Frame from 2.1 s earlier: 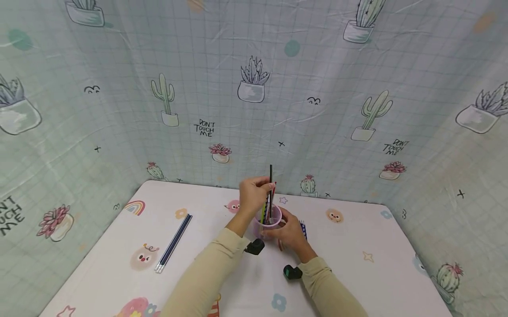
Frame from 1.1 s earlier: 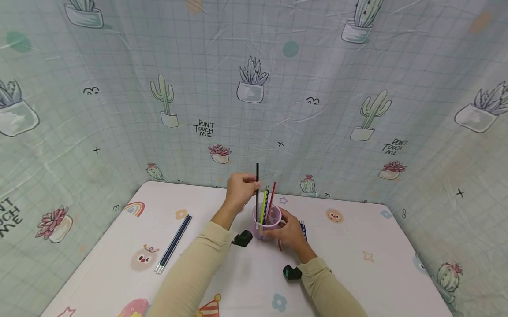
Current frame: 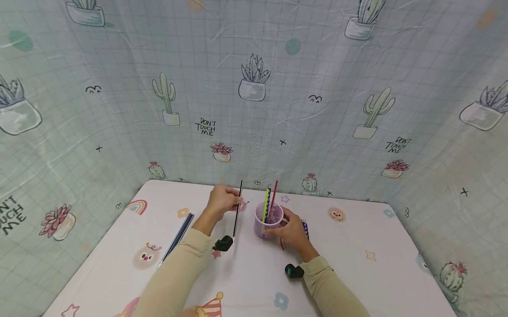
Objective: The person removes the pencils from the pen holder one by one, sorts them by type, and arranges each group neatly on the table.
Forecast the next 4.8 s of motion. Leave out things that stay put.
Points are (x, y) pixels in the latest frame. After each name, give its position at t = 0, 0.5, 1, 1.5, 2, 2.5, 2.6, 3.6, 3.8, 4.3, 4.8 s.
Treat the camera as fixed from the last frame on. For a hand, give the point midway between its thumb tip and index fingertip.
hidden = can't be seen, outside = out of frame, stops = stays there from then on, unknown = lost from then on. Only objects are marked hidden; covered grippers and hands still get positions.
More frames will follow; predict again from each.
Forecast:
black pencil with white eraser: (237, 210) (229, 215) (222, 220) (213, 226) (202, 230) (191, 233) (189, 233) (182, 240) stops
left hand: (240, 197) (232, 203) (223, 208) (215, 213) (206, 218) (195, 222) (192, 222) (187, 230) (185, 229) (192, 221) (205, 218)

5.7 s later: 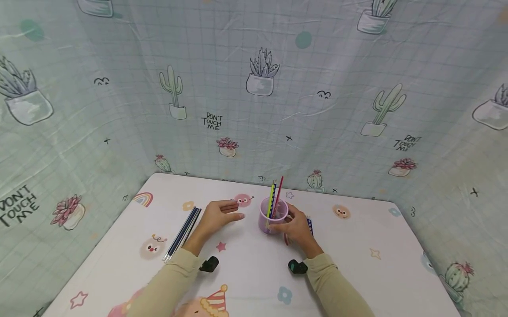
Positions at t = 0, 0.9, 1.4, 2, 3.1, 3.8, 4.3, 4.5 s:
blue pencil with white spots: (273, 200) (273, 200) (273, 200) (273, 200) (272, 200) (295, 182) (314, 190) (317, 195)
left hand: (239, 208) (265, 208) (272, 208) stops
right hand: (273, 215) (274, 214) (273, 214) (285, 199) (269, 192) (299, 166) (315, 174) (319, 179)

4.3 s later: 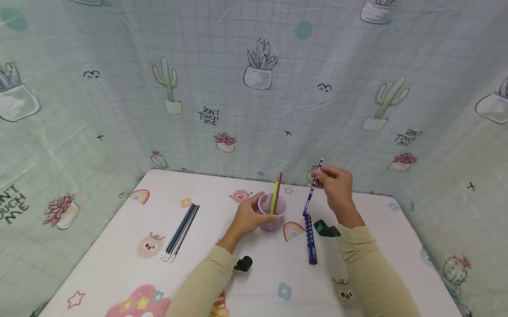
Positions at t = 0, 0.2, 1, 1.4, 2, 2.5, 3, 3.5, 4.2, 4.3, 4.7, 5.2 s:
blue pencil with white spots: (314, 186) (317, 192) (322, 218) (322, 227) (319, 235) (318, 234) (316, 236) (318, 239) (324, 240) stops
right hand: (315, 170) (319, 175) (321, 201) (318, 211) (315, 220) (313, 221) (314, 223) (306, 214) (277, 213) (276, 212) stops

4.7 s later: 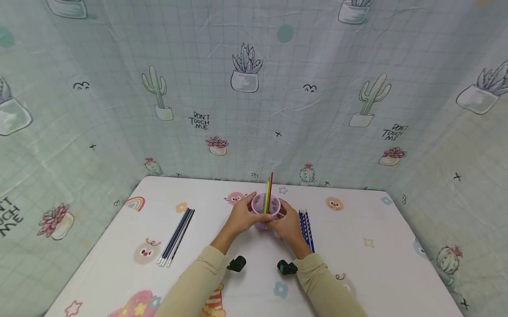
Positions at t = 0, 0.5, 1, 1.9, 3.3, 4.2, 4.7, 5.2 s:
red pencil: (270, 192) (270, 192) (273, 192) (265, 180) (222, 196) (200, 212) (190, 220) (185, 227)
left hand: (261, 203) (264, 190) (273, 193) (264, 171) (223, 185) (203, 202) (194, 211) (189, 218)

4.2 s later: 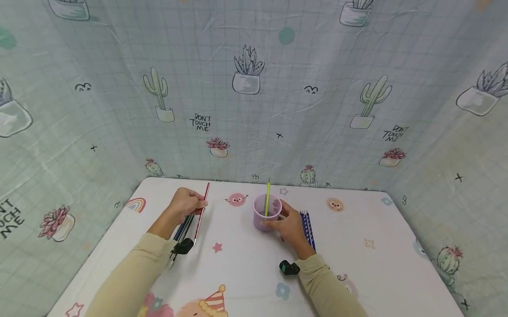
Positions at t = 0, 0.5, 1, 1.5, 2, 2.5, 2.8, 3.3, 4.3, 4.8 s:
red pencil: (202, 213) (192, 221) (186, 228) (184, 233) (182, 236) stops
left hand: (205, 203) (195, 212) (190, 219) (188, 225) (184, 228) (191, 222) (203, 216) (239, 209) (264, 204) (264, 205)
right hand: (267, 211) (267, 211) (267, 211) (267, 211) (267, 211) (267, 211) (267, 211) (267, 211) (268, 209) (278, 204)

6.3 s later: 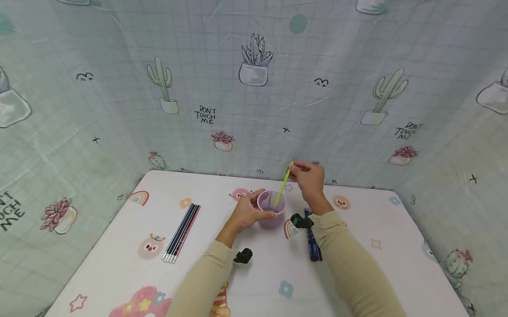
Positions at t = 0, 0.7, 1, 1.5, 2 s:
neon yellow pencil: (283, 185) (311, 194) (318, 205) (323, 220) (324, 229)
right hand: (290, 164) (315, 172) (319, 182) (321, 195) (319, 207)

